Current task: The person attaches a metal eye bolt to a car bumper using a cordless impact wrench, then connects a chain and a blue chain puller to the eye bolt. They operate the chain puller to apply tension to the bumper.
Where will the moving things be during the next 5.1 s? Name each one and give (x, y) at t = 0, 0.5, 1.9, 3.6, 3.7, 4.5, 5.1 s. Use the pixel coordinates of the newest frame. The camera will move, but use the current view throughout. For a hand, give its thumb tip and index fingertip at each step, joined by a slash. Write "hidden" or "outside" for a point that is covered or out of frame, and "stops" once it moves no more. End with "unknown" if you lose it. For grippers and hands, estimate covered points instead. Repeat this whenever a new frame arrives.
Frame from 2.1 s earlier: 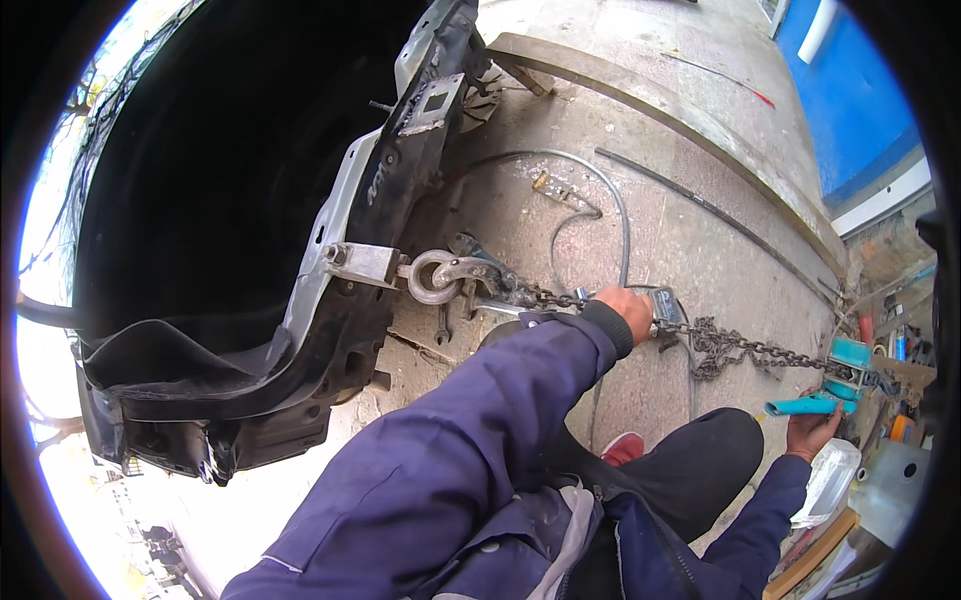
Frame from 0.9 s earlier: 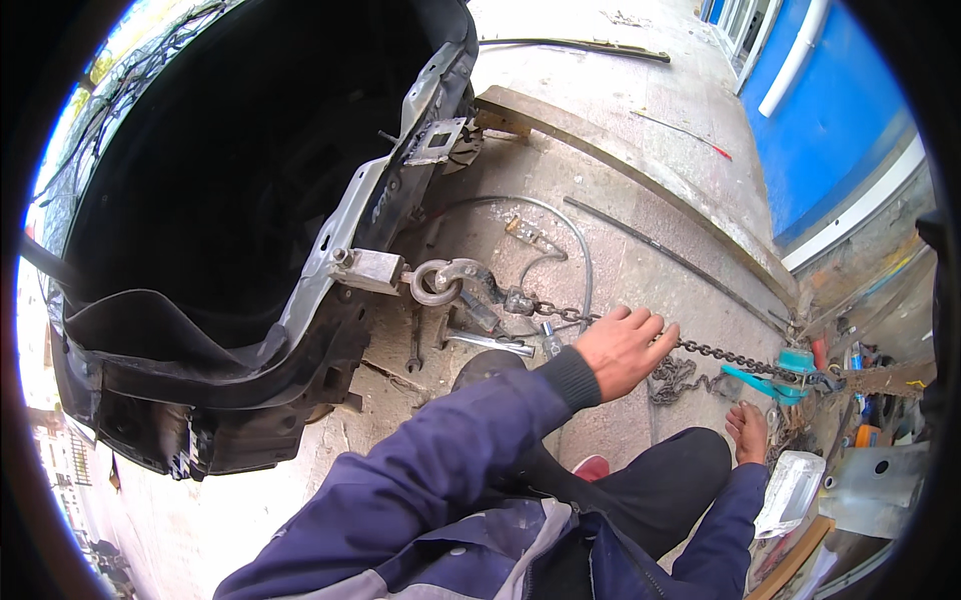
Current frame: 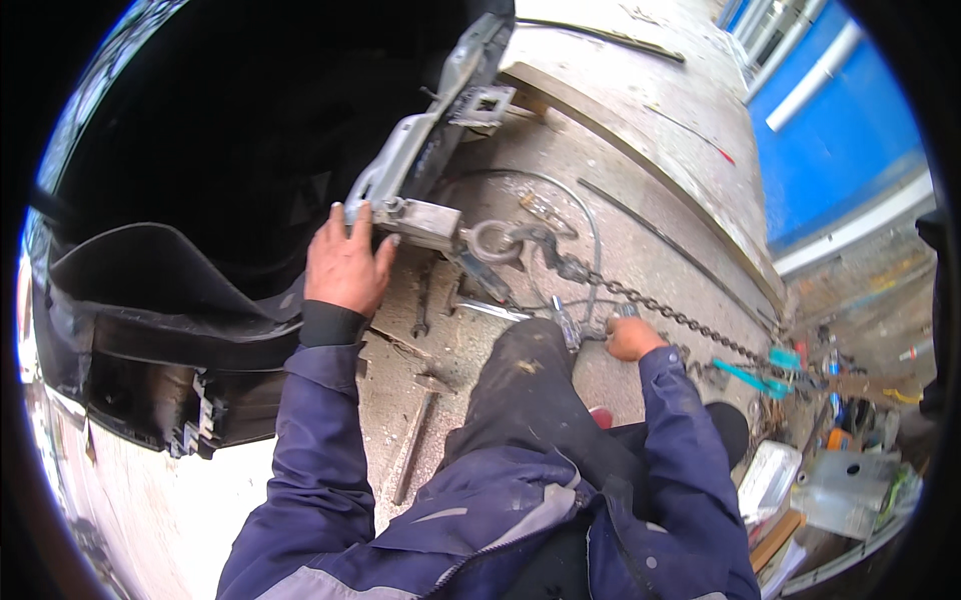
cordless impact wrench: (586, 327) (586, 327) (586, 327) (630, 164) (614, 150) (375, 147) (388, 141)
steel chain with hook: (638, 298) (638, 298) (633, 296) (655, 355) stops
left hand: (385, 240)/(360, 202) (392, 259)/(362, 202) (397, 259)/(367, 198) (397, 253)/(371, 197) (397, 252)/(371, 197) (397, 244)/(375, 194) (391, 243)/(374, 194)
right hand: (613, 341)/(611, 334) (593, 342)/(599, 332) (584, 218)/(582, 247) (630, 206)/(619, 184) (621, 190)/(608, 167) (457, 152)/(469, 125) (447, 166)/(461, 137)

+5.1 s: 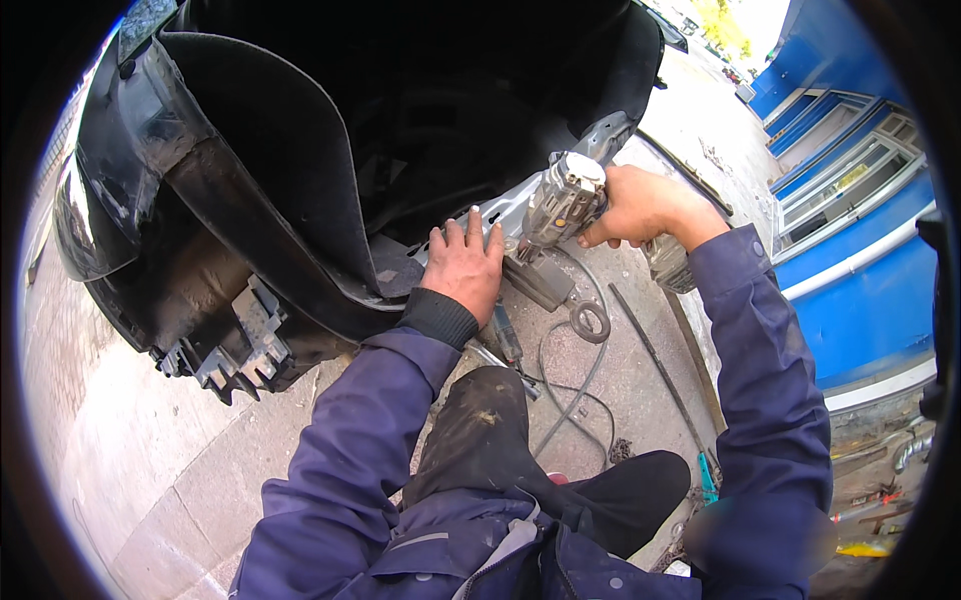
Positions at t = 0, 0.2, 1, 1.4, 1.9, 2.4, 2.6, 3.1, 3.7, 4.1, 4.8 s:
metal pulling clamp with eye ring: (548, 283) (548, 283) (542, 276) (539, 277) (538, 277) (534, 279) (529, 274) (532, 281) (553, 277) (532, 267) (653, 263)
cordless impact wrench: (575, 201) (572, 201) (569, 198) (571, 200) (592, 213) (681, 281) (689, 337) (606, 433) hidden hidden hidden
left hand: (481, 271)/(492, 221) (482, 274)/(490, 220) (606, 328)/(602, 321) (606, 327)/(603, 320) (609, 326)/(606, 318) (589, 338)/(591, 330) (580, 336)/(585, 328) (561, 347)/(578, 334) (546, 329)/(575, 315) (547, 291)/(562, 272) (661, 282)/(709, 232)
right hand: (591, 244)/(605, 225) (593, 244)/(598, 226) (605, 240)/(614, 227) (604, 241)/(615, 231) (605, 259)/(613, 240) (647, 296)/(650, 278) (661, 346)/(664, 329) (597, 450)/(602, 448) (591, 300)/(569, 295) (507, 253)/(495, 262) (660, 245)/(641, 225)

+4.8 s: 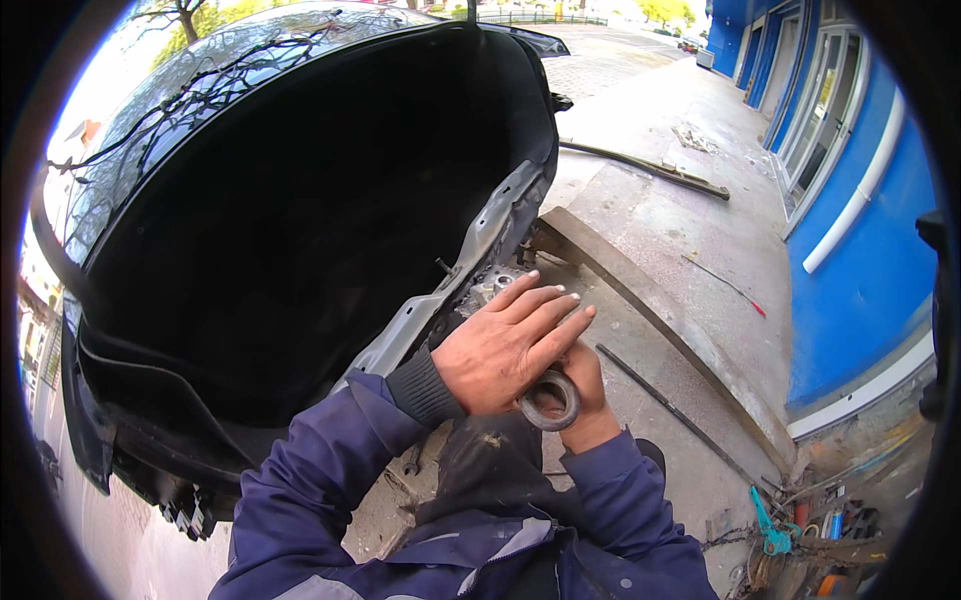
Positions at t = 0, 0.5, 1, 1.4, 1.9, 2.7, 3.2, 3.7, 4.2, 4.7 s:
metal pulling clamp with eye ring: (529, 375) (543, 312) (550, 284) (554, 264) (540, 242) (543, 237) (543, 238) (547, 205) (534, 176) (539, 179)
left hand: (546, 395)/(589, 310) (517, 287)/(550, 244) (535, 238)/(552, 254) (522, 227)/(541, 237) (496, 217)/(516, 222) (498, 220)/(513, 218) (516, 228)/(522, 217) (488, 219)/(481, 215) (493, 224)/(483, 215) (500, 228)/(493, 218)
right hand: (547, 340)/(520, 323) (572, 326)/(530, 295) (579, 280)/(531, 275) (600, 257)/(545, 254) (601, 244)/(556, 245) (557, 232)/(548, 237) (574, 222)/(550, 231) (558, 182)/(554, 194) (522, 168)/(549, 179) (530, 168)/(562, 175)

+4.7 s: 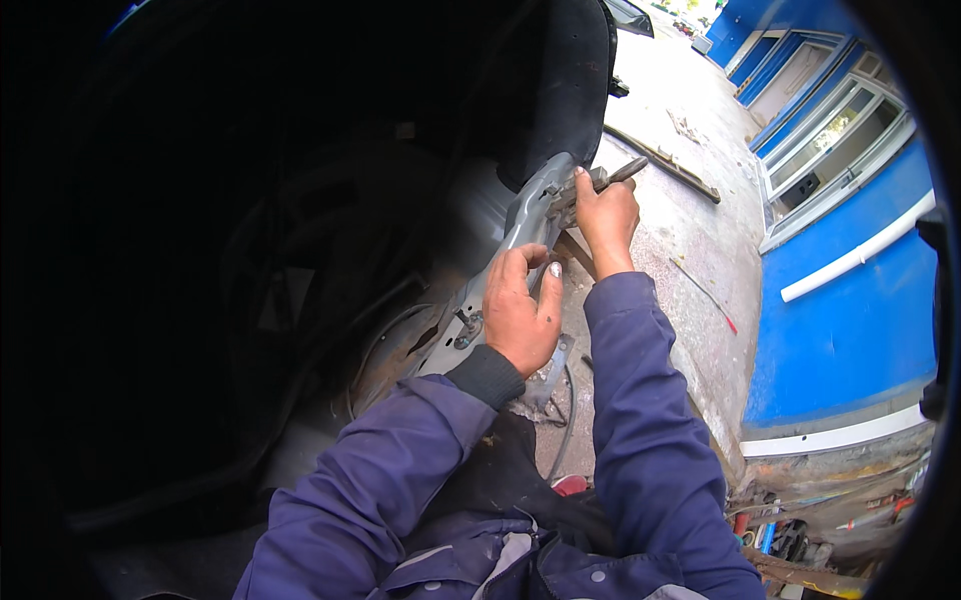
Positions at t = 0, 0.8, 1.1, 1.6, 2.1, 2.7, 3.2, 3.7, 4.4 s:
metal pulling clamp with eye ring: (586, 186) (570, 173) (558, 172) (575, 155) (550, 163) (579, 174) (579, 185) (572, 196) (593, 190)
left hand: (553, 274)/(542, 255) (553, 269)/(544, 258) (513, 226)/(503, 210) (583, 218)/(553, 141) (573, 191)/(545, 146) (588, 198)/(576, 154) (586, 207)/(576, 169) (594, 213)/(584, 172) (593, 215)/(585, 175)
right hand: (580, 171)/(614, 187) (552, 178)/(599, 168) (546, 173)/(596, 159) (551, 178)/(566, 171) (635, 226)/(624, 215) (674, 428)/(670, 420) (685, 377)/(682, 362) (585, 202)/(554, 212) (613, 154)/(606, 159)

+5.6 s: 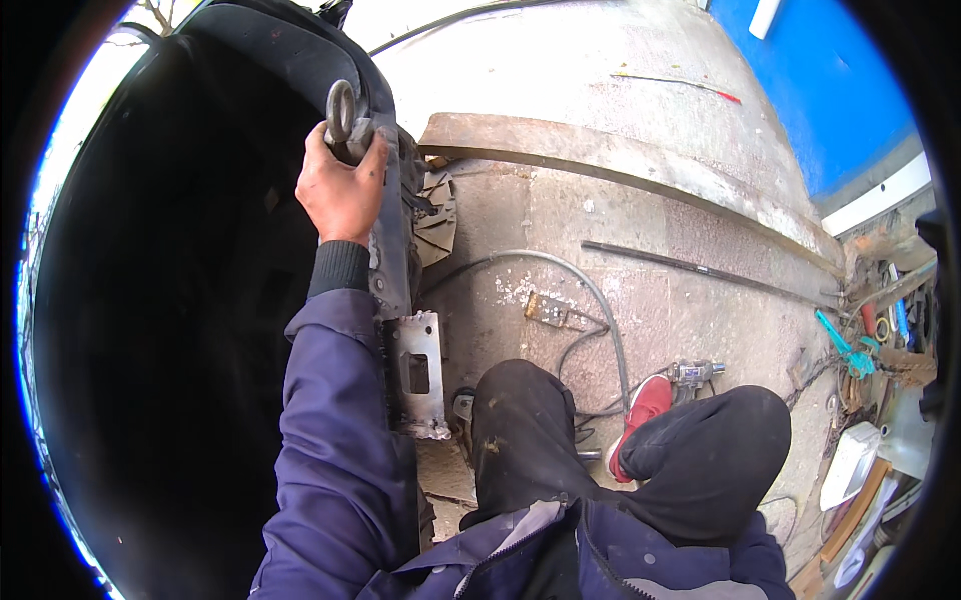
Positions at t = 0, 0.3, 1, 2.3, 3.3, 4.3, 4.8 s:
metal pulling clamp with eye ring: (348, 129) (352, 129) (377, 123) (349, 146) (360, 145) (360, 142) (345, 130)
cordless impact wrench: (694, 375) (694, 375) hidden (731, 270) (659, 311) stops
left hand: (379, 134)/(334, 124) (385, 135)/(341, 118) (397, 136)/(360, 129) (375, 155)/(335, 135) (385, 164)/(341, 143) (390, 175)/(347, 137) (383, 173)/(340, 120)
right hand: (699, 430)/(704, 435) (684, 427)/(687, 432) (687, 381)/(690, 384) (733, 357)/(732, 361) (567, 100)/(544, 61) (351, 150)/(354, 95) (340, 166)/(338, 124)

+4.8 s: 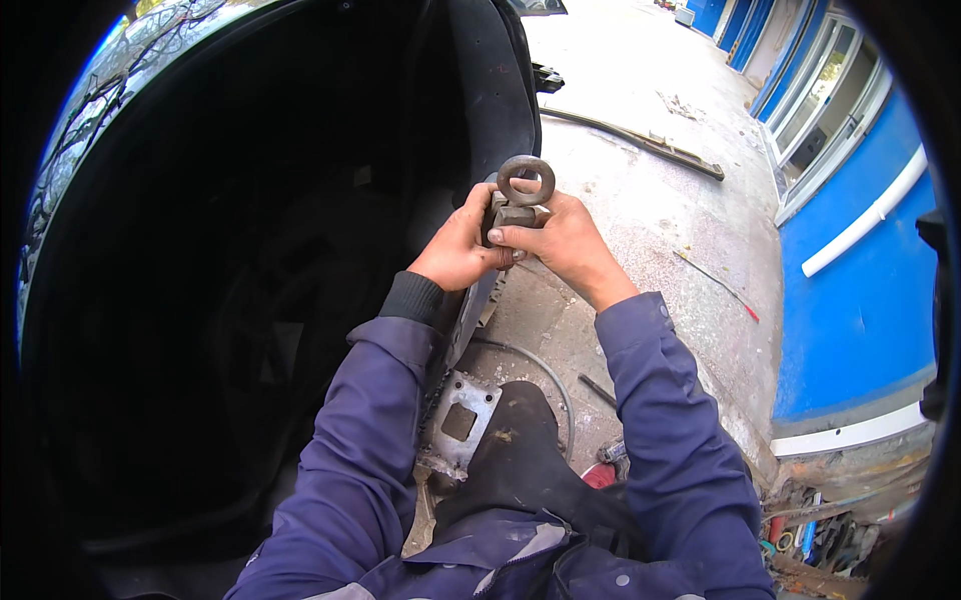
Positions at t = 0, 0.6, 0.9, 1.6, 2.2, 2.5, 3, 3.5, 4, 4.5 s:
metal pulling clamp with eye ring: (514, 207) (504, 211) (482, 200) (502, 219) (502, 214) (493, 223) (493, 236) (494, 239) (497, 223) (511, 236)
left hand: (518, 260)/(512, 194) (499, 245)/(497, 191) (497, 240)/(498, 199) (502, 269)/(507, 193) (517, 268)/(499, 194) (514, 261)/(497, 199) (510, 269)/(497, 234) (504, 270)/(504, 239) (508, 265)/(501, 213) (509, 283)/(509, 251)
right hand: (499, 236)/(508, 195) (491, 194)/(533, 194) (477, 192)/(517, 188) (490, 199)/(513, 216) (491, 199)/(510, 248) (487, 202)/(507, 253) (529, 207)/(506, 236) (519, 216)/(493, 229) (510, 208)/(489, 202) (544, 203)/(514, 200)

